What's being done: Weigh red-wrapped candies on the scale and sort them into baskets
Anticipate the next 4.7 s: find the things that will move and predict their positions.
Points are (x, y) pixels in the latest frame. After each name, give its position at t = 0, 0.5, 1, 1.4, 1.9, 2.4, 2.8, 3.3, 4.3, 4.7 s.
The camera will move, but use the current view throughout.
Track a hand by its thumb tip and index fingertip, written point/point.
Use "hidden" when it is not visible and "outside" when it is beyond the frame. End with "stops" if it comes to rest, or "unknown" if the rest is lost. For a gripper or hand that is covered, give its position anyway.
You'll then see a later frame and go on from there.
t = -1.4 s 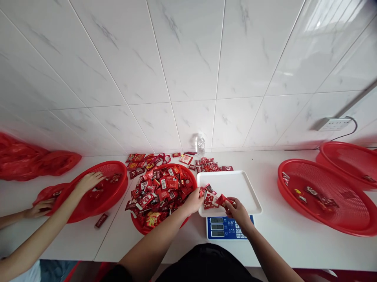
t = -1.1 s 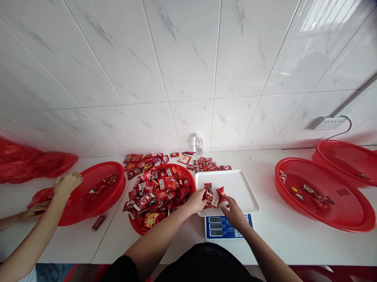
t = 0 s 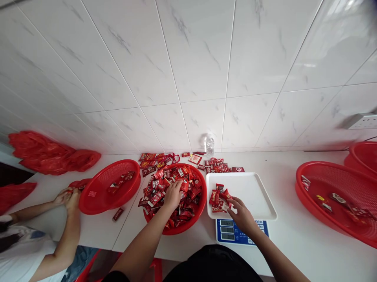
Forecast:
dark red candy packet: hidden hidden hidden (188, 198) (216, 217) (238, 226) (234, 222) (234, 222) (222, 216) (209, 217)
bright red puffy candy: (226, 195) (226, 195) (226, 195) (226, 195) (226, 195) (226, 195) (226, 195) (226, 195) (226, 195) (238, 196)
left hand: (180, 191)/(183, 181) (188, 207)/(191, 201) (196, 203)/(194, 197) (190, 198)/(190, 197) (218, 203)/(218, 202) (222, 194)/(223, 190) (215, 200)/(224, 190) (217, 197)/(220, 189) (225, 211)/(224, 209) (207, 211)/(207, 208)
right hand: (229, 208)/(227, 200) (230, 213)/(227, 207) (230, 217)/(226, 210) (231, 217)/(228, 211) (218, 213)/(215, 210) (241, 224)/(240, 226) (236, 220)/(234, 219) (236, 220)/(234, 220) (228, 219)/(224, 211) (236, 200)/(237, 190)

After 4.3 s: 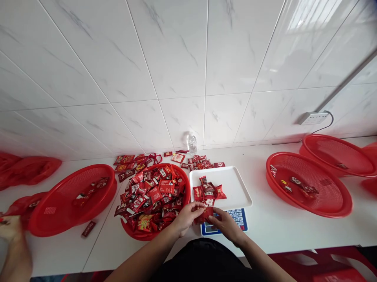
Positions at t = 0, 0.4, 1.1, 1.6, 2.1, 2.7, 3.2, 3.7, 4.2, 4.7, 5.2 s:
bunch of red-wrapped candies: (208, 192) (208, 192) (208, 192) (208, 192) (208, 192) (208, 192) (201, 199) (201, 196) (204, 198) (209, 186) (212, 195)
dark red candy packet: (204, 214) (192, 217) (200, 225) (216, 223) (218, 221) (195, 214) (180, 215) (184, 218) (185, 221) (188, 221) (200, 205)
left hand: (207, 209)/(206, 206) (190, 211)/(190, 208) (199, 219)/(198, 214) (194, 195)/(202, 190) (192, 188)/(199, 187) (197, 212)/(204, 214) (182, 207)/(185, 208) (184, 208)/(187, 208) (185, 210)/(188, 210) (188, 209)/(192, 210) (200, 193)/(206, 195)
right hand: (210, 216)/(206, 209) (218, 196)/(218, 186) (211, 214)/(208, 203) (215, 231)/(210, 217) (217, 227)/(214, 221) (199, 228)/(194, 214) (198, 191)/(199, 182) (198, 207)/(195, 195) (200, 193)/(195, 191) (212, 175)/(218, 173) (212, 185)/(218, 180)

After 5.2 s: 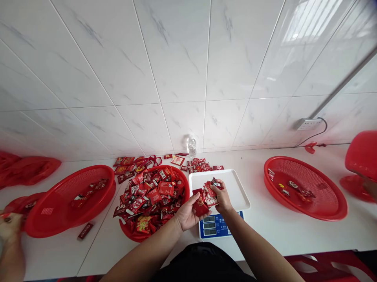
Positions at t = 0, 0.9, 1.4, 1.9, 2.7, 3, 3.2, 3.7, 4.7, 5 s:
bunch of red-wrapped candies: (211, 193) (209, 204) (225, 218) (225, 217) (228, 219) (237, 213) (251, 205) (268, 200) (299, 193) (299, 193)
dark red candy packet: (200, 205) (199, 208) (181, 212) (178, 213) (174, 210) (179, 209) (179, 211) (181, 209) (180, 211) (174, 214)
left hand: (199, 194)/(205, 196) (208, 200)/(210, 197) (183, 199)/(187, 204) (182, 204)/(184, 200) (179, 195)/(181, 197) (184, 196)/(186, 197) (184, 198)/(187, 198) (185, 197)/(186, 197) (181, 202)/(182, 200) (178, 208)/(176, 202)
right hand: (212, 186)/(217, 181) (210, 197)/(210, 190) (227, 209)/(224, 209) (226, 208)/(221, 207) (230, 210)/(225, 210) (241, 205)/(235, 202) (257, 199)/(251, 193) (276, 194)/(270, 188) (338, 196)/(333, 192) (288, 191)/(284, 187)

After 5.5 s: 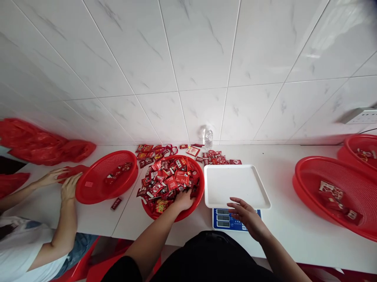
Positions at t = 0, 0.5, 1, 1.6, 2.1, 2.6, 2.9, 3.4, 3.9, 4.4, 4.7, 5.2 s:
red and white candy packet: hidden hidden hidden hidden hidden hidden hidden hidden hidden (197, 194) (217, 194) (217, 194)
left hand: (196, 198)/(192, 191) (193, 196)/(192, 186) (182, 189)/(183, 178) (188, 188)/(186, 187) (131, 197)/(130, 193) unknown
right hand: (234, 204)/(232, 198) (234, 206)/(231, 203) (234, 207)/(230, 203) (233, 208)/(230, 205) (225, 212)/(224, 209) (223, 213)/(222, 211) (222, 213)/(220, 210) (228, 210)/(225, 206) (226, 227)/(221, 219) (226, 225)/(221, 216) (231, 226)/(226, 216) (226, 225)/(221, 216)

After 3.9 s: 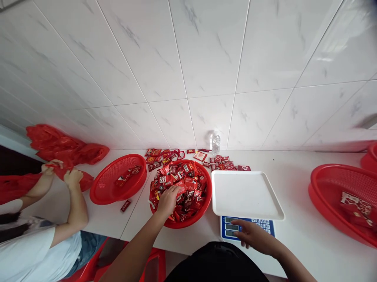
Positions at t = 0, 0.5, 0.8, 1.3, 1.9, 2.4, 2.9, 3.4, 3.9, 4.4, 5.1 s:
red and white candy packet: hidden (208, 201) (226, 200) stops
small red and black candy: hidden hidden (234, 190) (240, 189) (240, 189) (240, 189) (240, 189) (240, 189) (240, 189) (239, 186) (236, 203)
handful of red candy packets: hidden hidden hidden hidden hidden hidden hidden (193, 186) (228, 188) stops
left hand: (174, 197)/(182, 188) (207, 186)/(207, 180) (218, 188)/(218, 179) (183, 196)/(186, 185) (161, 174)/(150, 169) (175, 183)/(172, 178) (185, 201)/(184, 187) (196, 185)/(195, 181) (225, 184)/(224, 178) (223, 210)/(224, 194) (219, 201)/(222, 189)
right hand: (237, 235)/(230, 227) (236, 233)/(230, 224) (241, 235)/(235, 224) (236, 234)/(230, 224) (235, 236)/(229, 226) (233, 237)/(227, 227) (233, 237)/(228, 227) (235, 236)/(229, 226) (242, 228)/(237, 218) (235, 191)/(235, 180) (240, 210)/(235, 194)

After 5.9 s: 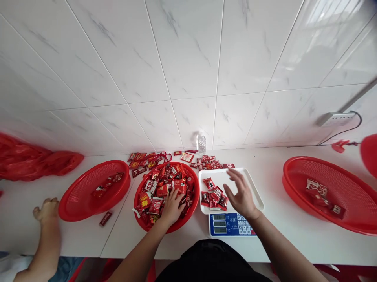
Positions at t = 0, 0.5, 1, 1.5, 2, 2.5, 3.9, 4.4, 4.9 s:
handful of red candy packets: (213, 191) (213, 191) (213, 191) (213, 191) (213, 191) (215, 194) (217, 193) (207, 201) (202, 208)
small orange-red candy: hidden hidden hidden (170, 183) (205, 186) hidden (203, 184) stops
left hand: (182, 203)/(184, 196) (170, 197)/(173, 194) (168, 188)/(166, 185) (163, 187)/(170, 180) (203, 186)/(206, 184) (210, 190)/(212, 180) (205, 205)/(206, 203) (209, 197)/(210, 200) (201, 195)/(214, 204)
right hand: (226, 186)/(228, 172) (226, 214)/(222, 204) (228, 215)/(224, 205) (229, 214)/(224, 206) (228, 213)/(223, 205) (226, 208)/(221, 197) (217, 188)/(215, 185) (203, 211)/(199, 207) (201, 201)/(201, 186)

